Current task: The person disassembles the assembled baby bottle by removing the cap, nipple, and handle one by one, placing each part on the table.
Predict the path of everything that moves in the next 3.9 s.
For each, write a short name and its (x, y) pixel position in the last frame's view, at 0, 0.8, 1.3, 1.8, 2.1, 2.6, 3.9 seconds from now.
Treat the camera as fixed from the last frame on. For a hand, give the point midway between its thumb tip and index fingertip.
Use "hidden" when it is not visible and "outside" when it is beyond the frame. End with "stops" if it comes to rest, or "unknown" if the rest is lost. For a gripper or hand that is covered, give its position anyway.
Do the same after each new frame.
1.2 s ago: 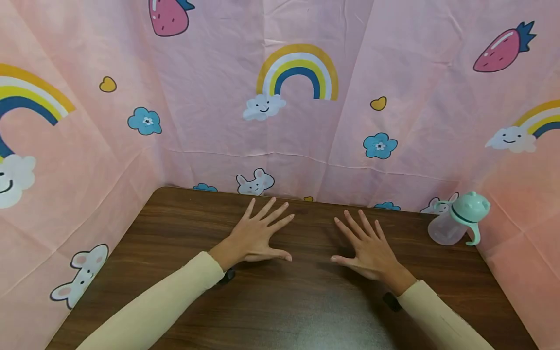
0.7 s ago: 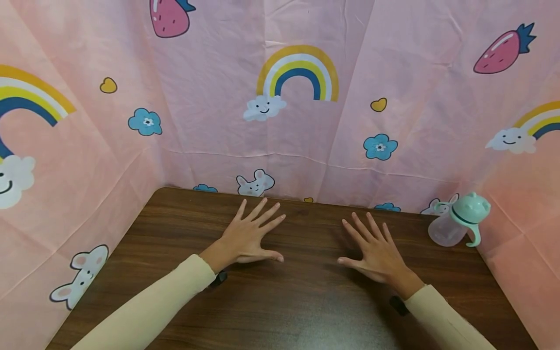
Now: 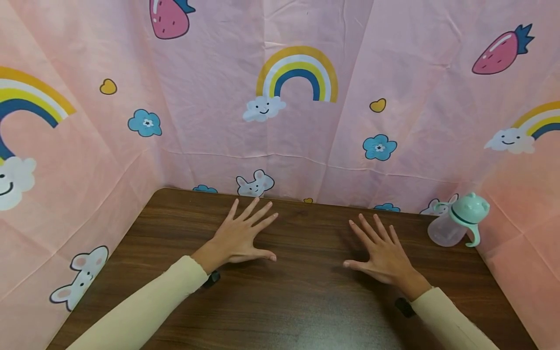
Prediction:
right hand: (338, 241) (343, 240) (346, 236) (349, 231) (355, 228) (375, 224) (448, 235)

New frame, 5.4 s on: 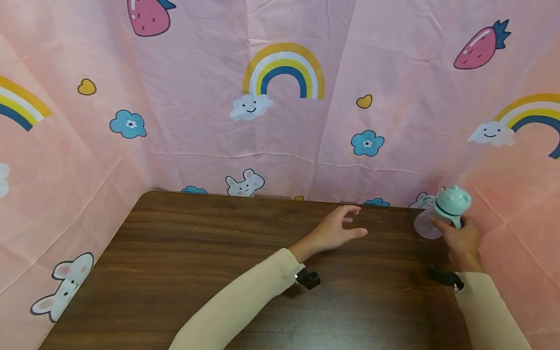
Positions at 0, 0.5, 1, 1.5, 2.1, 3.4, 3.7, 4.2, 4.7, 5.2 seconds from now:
clear baby bottle with mint handles: (434, 220) (429, 222) (420, 226) (406, 229) (388, 234) (358, 237) (348, 235) (329, 232) (315, 231) (308, 231)
mint bottle cap with ears: (454, 201) (450, 203) (438, 207) (424, 211) (404, 215) (371, 217) (359, 214) (338, 209) (322, 208) (314, 207)
left hand: (354, 218) (354, 220) (355, 220) (357, 221) (357, 221) (335, 221) (325, 219) (305, 216) (291, 216) (283, 217)
right hand: (435, 216) (433, 217) (422, 220) (407, 222) (388, 224) (356, 225) (345, 222) (326, 218) (312, 218) (305, 217)

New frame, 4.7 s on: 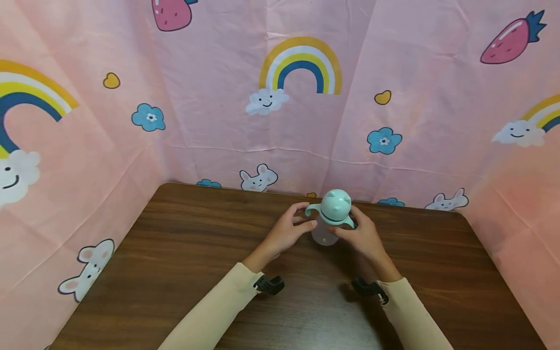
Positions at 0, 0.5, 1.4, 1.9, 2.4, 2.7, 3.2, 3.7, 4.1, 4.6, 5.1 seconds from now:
clear baby bottle with mint handles: (328, 227) (321, 227) stops
mint bottle cap with ears: (336, 205) (328, 204) (324, 203) stops
left hand: (303, 212) (296, 213) (291, 212) (299, 209) (311, 204) (315, 204) stops
right hand: (325, 215) (317, 214) (314, 213) (319, 209) (324, 198) (322, 195) (314, 197) (316, 197) (315, 197) (312, 195) (310, 194)

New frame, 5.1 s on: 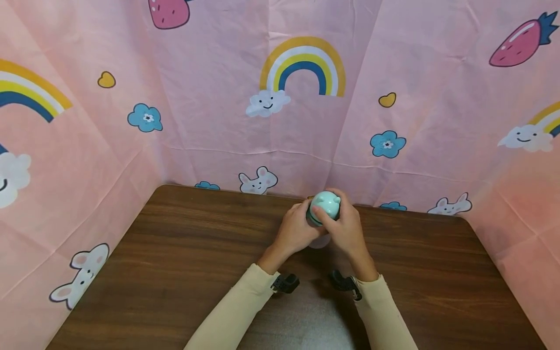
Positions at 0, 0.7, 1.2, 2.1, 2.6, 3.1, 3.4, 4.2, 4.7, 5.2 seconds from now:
right hand: (311, 198) (312, 197) (311, 197) (312, 197) (313, 194) (312, 194) (311, 195) (321, 208) stops

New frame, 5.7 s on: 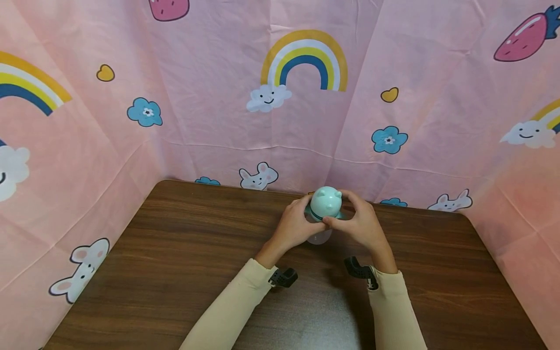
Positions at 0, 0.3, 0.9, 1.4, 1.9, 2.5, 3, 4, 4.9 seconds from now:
mint bottle cap with ears: (326, 202) (326, 201) (327, 201) (327, 200) (328, 197) (331, 194) (336, 190) (347, 184) (364, 183)
right hand: (319, 205) (320, 205) (320, 204) (321, 202) (323, 201) (325, 198) (330, 194) (341, 188) (356, 186)

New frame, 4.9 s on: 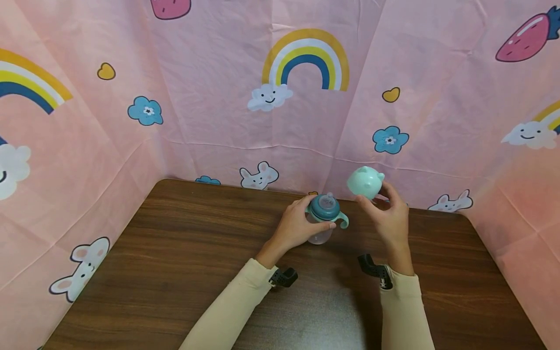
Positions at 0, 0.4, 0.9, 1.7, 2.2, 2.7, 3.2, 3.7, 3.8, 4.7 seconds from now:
mint bottle cap with ears: (365, 183) (368, 184) (369, 187) (368, 193) (365, 196) (362, 201) (362, 204) (361, 205) stops
right hand: (357, 186) (360, 187) (361, 191) (359, 196) (358, 198) (356, 202) (356, 206) (356, 209) stops

